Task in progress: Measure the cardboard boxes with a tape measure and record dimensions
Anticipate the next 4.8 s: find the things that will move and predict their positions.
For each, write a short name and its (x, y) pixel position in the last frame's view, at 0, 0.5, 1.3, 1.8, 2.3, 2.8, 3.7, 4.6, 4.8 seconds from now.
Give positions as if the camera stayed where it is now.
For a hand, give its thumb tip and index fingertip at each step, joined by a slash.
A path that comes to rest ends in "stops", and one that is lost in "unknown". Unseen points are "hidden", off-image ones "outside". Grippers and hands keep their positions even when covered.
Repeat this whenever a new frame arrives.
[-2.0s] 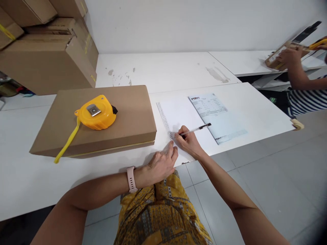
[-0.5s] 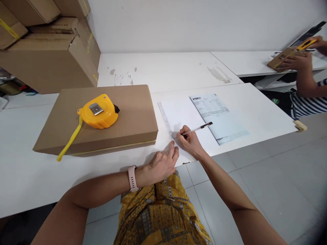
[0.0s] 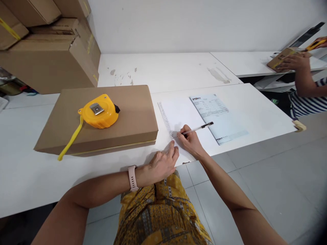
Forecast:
yellow tape measure: (99, 112) (99, 112) (99, 112) (120, 147) (120, 187) outside (7, 120) (14, 119) (13, 120)
pen with black cap: (196, 129) (194, 129) (183, 137) stops
left hand: (175, 165)/(176, 148) (175, 165)/(176, 147) (139, 139)/(139, 131) (135, 154)/(120, 126) (123, 196)/(118, 150) outside/(7, 109) outside/(32, 105) (6, 108)/(38, 106) (5, 108)/(38, 106)
right hand: (178, 133)/(182, 137) (178, 132)/(182, 136) (191, 129)/(185, 118) (192, 132)/(185, 126) (164, 167)/(158, 169) (150, 101)/(155, 110) (147, 104)/(140, 95) (145, 103)/(147, 100) (145, 104)/(148, 107)

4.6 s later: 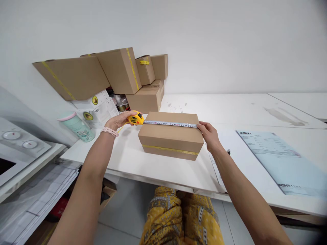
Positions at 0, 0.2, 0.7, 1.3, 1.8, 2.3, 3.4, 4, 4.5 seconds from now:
yellow tape measure: (135, 119) (135, 119) (129, 119) (142, 167) (171, 192) (173, 171) (188, 183) (146, 193) (141, 183)
left hand: (139, 114)/(143, 115) (139, 114)/(143, 115) (134, 119)/(138, 114) (151, 163)/(158, 156) (168, 176)/(172, 171) (174, 155)/(177, 162) (183, 167)/(184, 167) (153, 195)/(139, 177) (140, 182)/(135, 170)
right hand: (197, 124)/(198, 123) (197, 124)/(198, 128) (197, 125)/(200, 131) (195, 125)/(197, 129) (174, 105)/(170, 115) (176, 114)/(175, 121) (173, 118)/(169, 122) (170, 119)/(171, 123) (173, 117)/(177, 124)

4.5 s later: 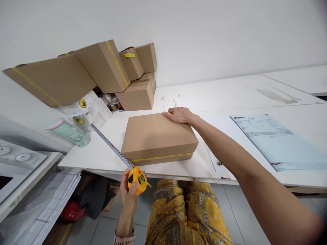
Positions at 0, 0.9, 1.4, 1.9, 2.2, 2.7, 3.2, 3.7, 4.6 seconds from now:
yellow tape measure: (137, 180) (138, 176) (133, 159) (133, 129) (142, 146) (155, 161) (161, 168) (163, 170) (194, 220)
cardboard box with yellow tape: (159, 138) (160, 139) (168, 135) (169, 131) (170, 128) (166, 130) stops
left hand: (136, 180)/(131, 169) (138, 178)/(133, 167) (132, 155)/(129, 148) (138, 120)/(136, 122) (145, 136)/(144, 132) (160, 142)/(167, 150) (168, 149)/(173, 157) (170, 151)/(176, 158) (197, 244)/(201, 199)
right hand: (163, 111)/(169, 118) (177, 112)/(176, 113) (191, 103)/(184, 109) unknown

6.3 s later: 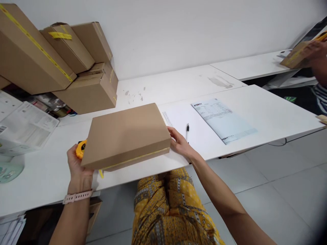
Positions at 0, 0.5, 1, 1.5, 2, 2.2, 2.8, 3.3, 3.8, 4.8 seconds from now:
yellow tape measure: (82, 149) (105, 131) (118, 120) stops
cardboard box with yellow tape: (127, 137) (126, 127) stops
pen with black cap: (187, 134) (188, 139) (197, 135) (200, 135) (198, 135) (193, 139) (195, 135) stops
left hand: (79, 142)/(97, 137) (117, 133)/(107, 117) (127, 126)/(120, 111) (183, 167)/(184, 150) (179, 158)/(181, 152) stops
right hand: (167, 137)/(163, 127) (186, 132)/(188, 128) (193, 131)/(193, 125) (180, 134)/(182, 139) (179, 136)/(184, 139) (177, 138)/(180, 139) (177, 139)/(183, 142) stops

